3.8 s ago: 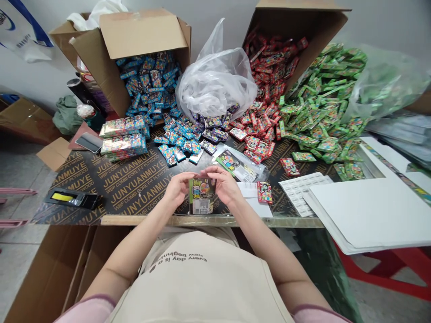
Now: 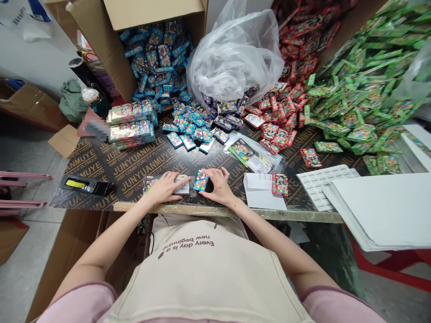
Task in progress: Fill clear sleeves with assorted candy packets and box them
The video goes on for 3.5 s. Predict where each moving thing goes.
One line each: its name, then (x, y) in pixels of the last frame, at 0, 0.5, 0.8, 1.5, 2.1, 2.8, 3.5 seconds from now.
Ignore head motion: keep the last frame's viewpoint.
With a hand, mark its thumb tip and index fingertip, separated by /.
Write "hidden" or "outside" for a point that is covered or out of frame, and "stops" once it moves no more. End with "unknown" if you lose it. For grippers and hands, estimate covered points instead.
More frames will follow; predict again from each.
clear sleeve with printed card: (168, 185) (172, 181) (174, 179) (180, 175) (176, 179) (183, 177) (184, 178)
purple candy packet: (220, 135) (220, 135) (220, 135) (222, 133) (207, 178) (207, 175) hidden
left hand: (181, 197)/(189, 179) (186, 192)/(193, 167) (186, 191)/(193, 168) (195, 184)/(193, 163) (205, 172)/(204, 175) (189, 187)/(188, 158) (193, 186)/(194, 164)
right hand: (201, 191)/(201, 170) (202, 193)/(200, 173) (199, 194)/(200, 167) (224, 139)/(229, 125) (210, 188)/(209, 162) (205, 187)/(209, 157) (265, 135)/(275, 119)

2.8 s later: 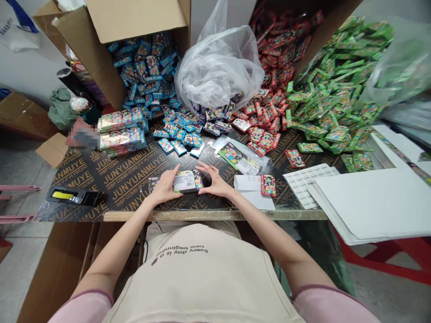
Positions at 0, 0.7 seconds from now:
left hand: (180, 193)/(178, 164) (185, 192)/(185, 170)
right hand: (196, 192)/(198, 163) (251, 139)/(258, 125)

